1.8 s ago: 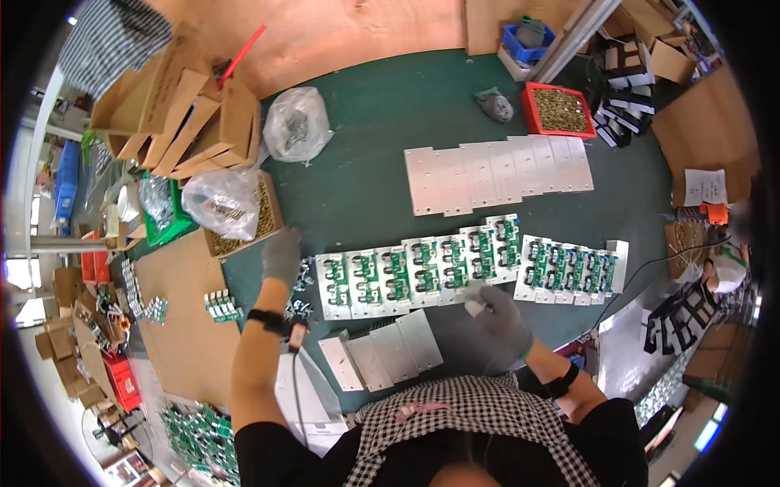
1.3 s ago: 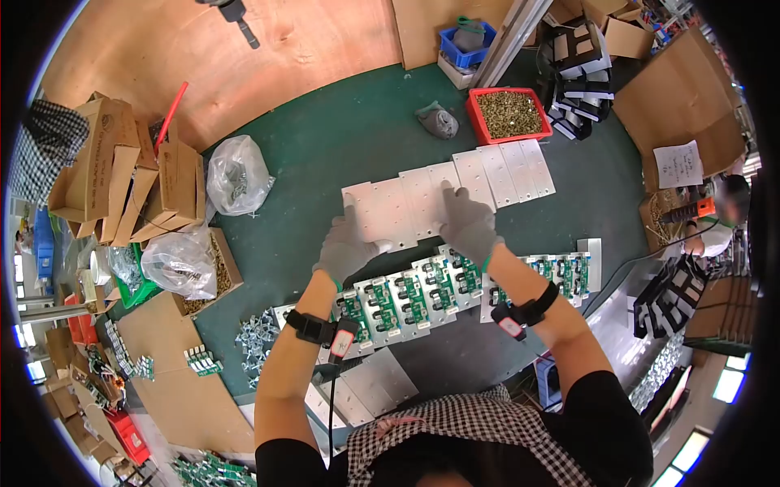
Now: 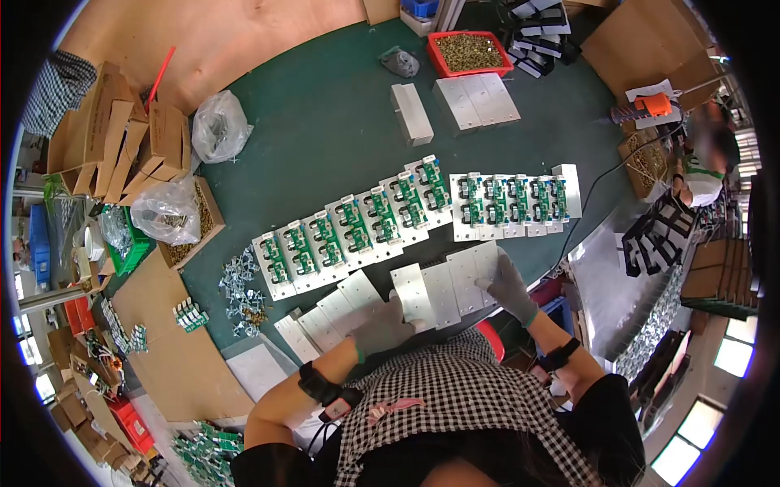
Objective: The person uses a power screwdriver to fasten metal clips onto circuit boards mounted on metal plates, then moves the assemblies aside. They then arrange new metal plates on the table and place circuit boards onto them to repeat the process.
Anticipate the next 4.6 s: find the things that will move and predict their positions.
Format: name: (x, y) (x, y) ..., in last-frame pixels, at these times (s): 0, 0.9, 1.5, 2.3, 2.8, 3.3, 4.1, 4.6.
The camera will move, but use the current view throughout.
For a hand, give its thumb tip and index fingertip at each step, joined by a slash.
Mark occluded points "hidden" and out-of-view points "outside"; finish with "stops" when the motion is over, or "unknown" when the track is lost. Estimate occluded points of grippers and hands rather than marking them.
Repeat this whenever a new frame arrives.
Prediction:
metal plate 9: (412, 113) (440, 83) (437, 104) (517, 278) (510, 262) (515, 254) stops
metal plate 10: (458, 103) (460, 103) (457, 103) (550, 283) (543, 256) hidden hidden (539, 255)
metal plate 11: (480, 100) (480, 100) (479, 100) (569, 285) (559, 253) hidden hidden hidden
metal plate 12: (501, 96) (493, 100) (492, 99) (582, 283) (570, 247) hidden hidden hidden
long row of circuit board and plate assemblies: (379, 218) (379, 218) (379, 218) (379, 218) (379, 218) (375, 220) (367, 193) (325, 117)
left hand: (421, 321)/(401, 302) (440, 107)/(421, 84) (439, 107)/(422, 114) (524, 292)/(514, 279) (534, 261)/(530, 252) (310, 286)/(258, 250) (296, 252)/(246, 223) (272, 177)/(226, 163)
right hand: (477, 282)/(492, 249) (491, 99)/(502, 92) (486, 101)/(498, 97) (575, 289)/(575, 282) (555, 257)/(569, 237) (476, 249)/(478, 194) (452, 201)/(451, 156) (390, 80)/(382, 48)

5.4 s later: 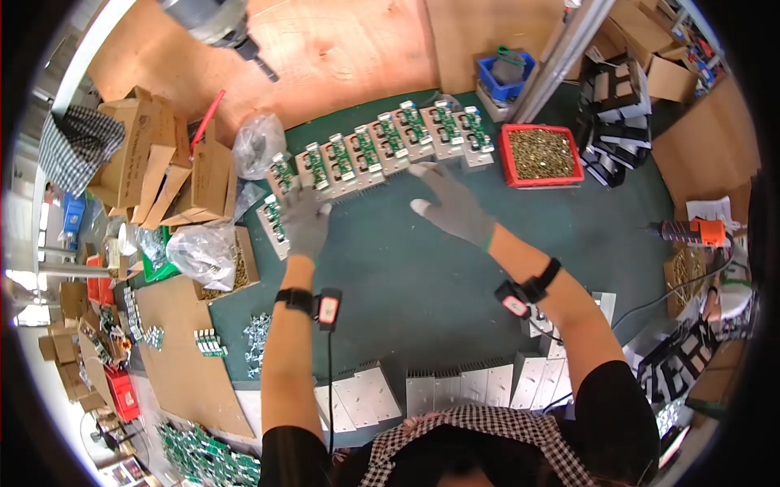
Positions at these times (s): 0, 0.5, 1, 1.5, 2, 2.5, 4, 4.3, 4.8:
metal plate 5: (419, 396) (419, 396) (419, 396) (419, 396) (419, 396) (419, 396) (419, 396) (419, 396) (402, 390)
metal plate 6: (447, 392) (447, 392) (447, 392) (447, 392) (447, 392) (447, 392) (447, 392) (437, 398) (423, 364)
metal plate 7: (474, 387) (474, 387) hidden hidden hidden hidden hidden (464, 392) (451, 354)
metal plate 8: (498, 385) (498, 385) (498, 385) hidden hidden hidden hidden (494, 391) (482, 352)
metal plate 9: (528, 381) (528, 381) (528, 381) (528, 381) (528, 381) (528, 381) (529, 347) (509, 343) (509, 343)
metal plate 10: (550, 382) (550, 382) (550, 382) (550, 382) hidden hidden (544, 345) (544, 342) (534, 332)
metal plate 11: hidden (567, 379) (567, 379) (567, 379) hidden hidden (565, 339) (566, 336) (555, 324)
metal plate 12: hidden (584, 376) (584, 376) (584, 376) hidden hidden (586, 337) (585, 330) (574, 312)
short row of circuit board and plate assemblies: (569, 322) (565, 319) (571, 323) (572, 324) (518, 273) (449, 201) (448, 179) stops
left hand: (323, 205)/(310, 180) (485, 296)/(462, 264) (550, 308)/(540, 262) (539, 315)/(521, 269) (492, 277)/(459, 238) (446, 250)/(404, 212) (527, 377)/(549, 331) (493, 421)/(505, 388) (464, 403)/(462, 378)
right hand: (418, 205)/(414, 168) (599, 314)/(601, 305) (589, 311)/(603, 303) (602, 313)/(624, 300) (546, 273)/(549, 259) (477, 212)/(507, 184) (553, 367)/(586, 326) (569, 350)/(588, 316) (575, 319)/(589, 298)

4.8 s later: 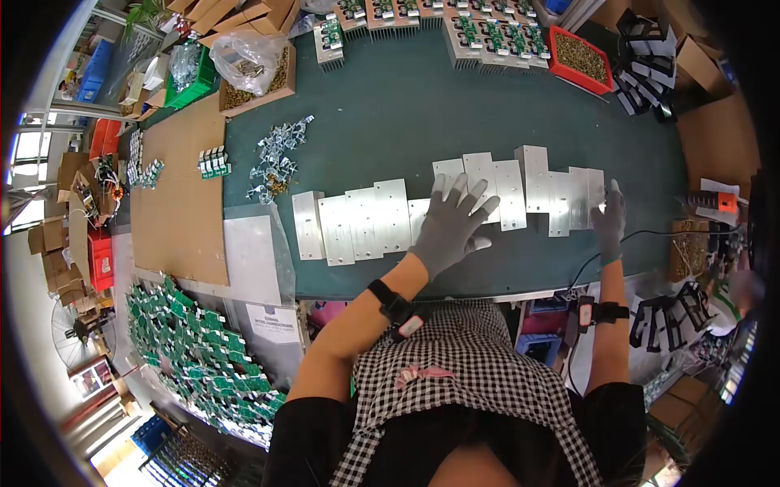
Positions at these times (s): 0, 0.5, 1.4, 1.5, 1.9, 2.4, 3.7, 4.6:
metal plate 1: (308, 225) (294, 209) (371, 187) (371, 187) (368, 170) (340, 195) (360, 178) (281, 207)
metal plate 2: (336, 230) (333, 223) (348, 195) (342, 198) (351, 195) (344, 209) (335, 209) (335, 209)
metal plate 5: (419, 222) (426, 206) stops
metal plate 6: (450, 189) (455, 203) stops
metal plate 7: (480, 186) (483, 187) (483, 187) (483, 187) (483, 187) (473, 208) hidden (486, 207)
metal plate 8: (509, 195) (509, 195) (509, 195) (509, 195) (511, 201) (501, 211) (512, 216) (512, 216)
metal plate 9: (534, 179) (534, 179) (537, 175) (534, 179) (536, 198) (537, 220) stops
left hand: (487, 243)/(493, 204) (331, 259)/(336, 221) (379, 186)/(367, 154) (356, 149)/(341, 123) (370, 169)/(352, 150) (360, 191)/(337, 169) (522, 135)/(523, 106) (313, 188)/(319, 174)
right hand: (597, 202)/(613, 180) (378, 262)/(385, 248) (527, 180)/(535, 158) (528, 151)/(539, 129) (501, 157)/(512, 135) (473, 189)/(480, 166) (591, 262)/(587, 254) (320, 260)/(315, 267)

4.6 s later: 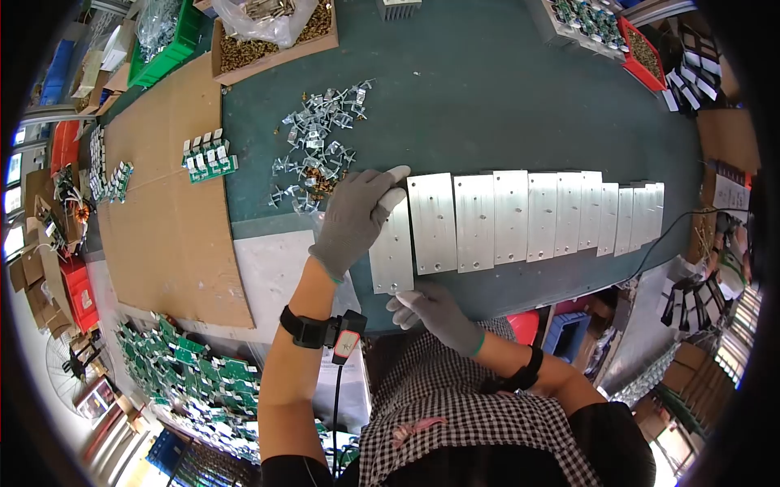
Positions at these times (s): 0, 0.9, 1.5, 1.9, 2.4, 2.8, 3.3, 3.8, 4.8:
metal plate 1: (391, 241) (435, 263) (473, 274) stops
metal plate 2: (433, 223) (433, 223) (448, 243) (454, 245) (454, 245) (454, 245) (454, 245) (454, 245) hidden
metal plate 3: (474, 222) (474, 222) (474, 222) (475, 230) (482, 228) (486, 234) stops
metal plate 4: (511, 217) (511, 217) (511, 217) (511, 217) (511, 217) (511, 217) (511, 217) (514, 226) (499, 231)
left hand: (401, 191)/(402, 168) (433, 194)/(431, 178) (487, 187)/(480, 169) (492, 189)/(484, 176) (490, 188)/(482, 172) (455, 180)/(446, 165) (459, 169)/(452, 151) (550, 187)/(538, 166) (552, 188)/(541, 171)
right hand: (402, 291)/(390, 297) (422, 287)/(413, 299) (462, 275)/(450, 289) (466, 278)/(452, 278) (467, 276)/(451, 277) (456, 286)/(443, 295) (475, 281)/(461, 286) (535, 255)/(516, 269) (544, 255)/(517, 263)

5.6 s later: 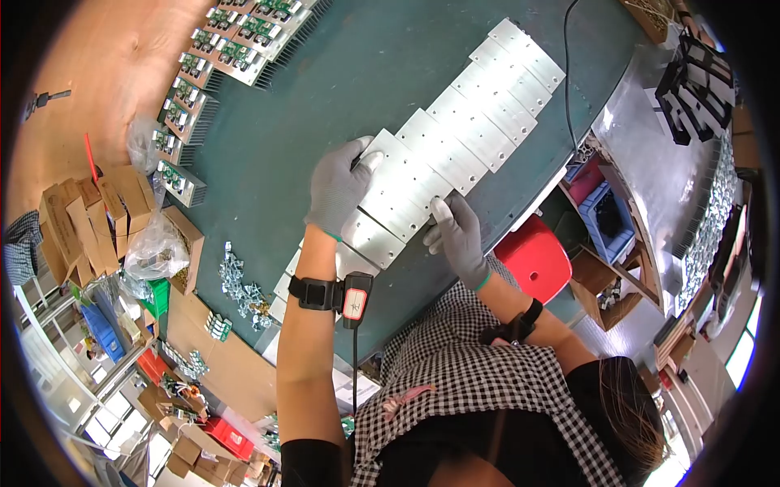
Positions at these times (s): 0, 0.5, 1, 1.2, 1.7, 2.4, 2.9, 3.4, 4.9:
left hand: (377, 158)/(369, 147) (383, 151)/(375, 143) (385, 153)/(378, 147) (409, 116)/(396, 104) (418, 115)/(409, 102) (449, 87)/(441, 78) (443, 90)/(435, 81) (472, 66)/(461, 59) (494, 45)/(484, 39)
right hand: (435, 202)/(432, 214) (446, 191)/(438, 204) (449, 198)/(444, 212) (487, 180)/(476, 194) (478, 172)/(469, 185) (507, 145)/(496, 156) (504, 145)/(497, 159) (527, 125)/(522, 128) (551, 91)/(550, 98)

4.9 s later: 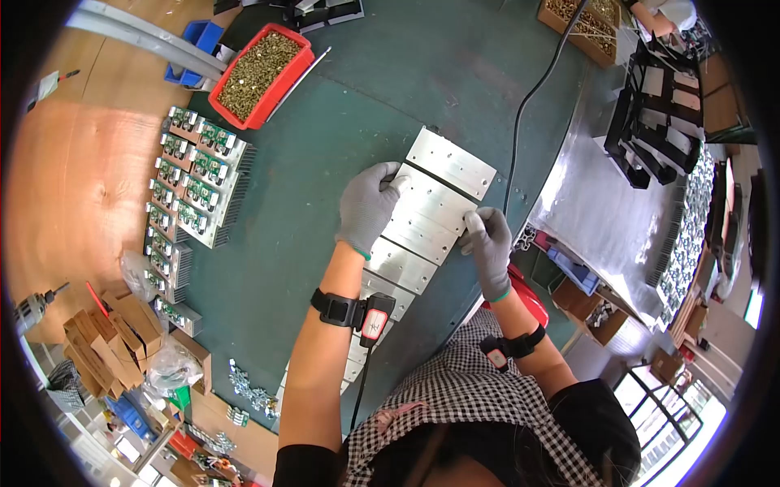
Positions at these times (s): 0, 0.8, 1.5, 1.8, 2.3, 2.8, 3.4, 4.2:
green circuit board 1: (238, 420) (238, 420) (240, 423) (245, 444) (248, 471) (290, 391) (454, 153) (451, 151)
green circuit board 2: (234, 411) (234, 411) (234, 411) (234, 411) (228, 419) (353, 281) (563, 187) (431, 191)
left hand: (404, 183)/(397, 172) (261, 362)/(249, 351) (252, 428)/(242, 428) (253, 447)/(247, 447) (254, 475)/(247, 475) (259, 378)/(248, 362) (427, 130)/(420, 125) (405, 169)/(399, 157)
right hand: (470, 213)/(473, 213) (287, 348)/(288, 347) (250, 418)/(244, 408) (243, 436)/(246, 429) (230, 424)/(228, 422) (372, 305)/(380, 308) (576, 196)/(576, 198) (487, 156)/(482, 158)

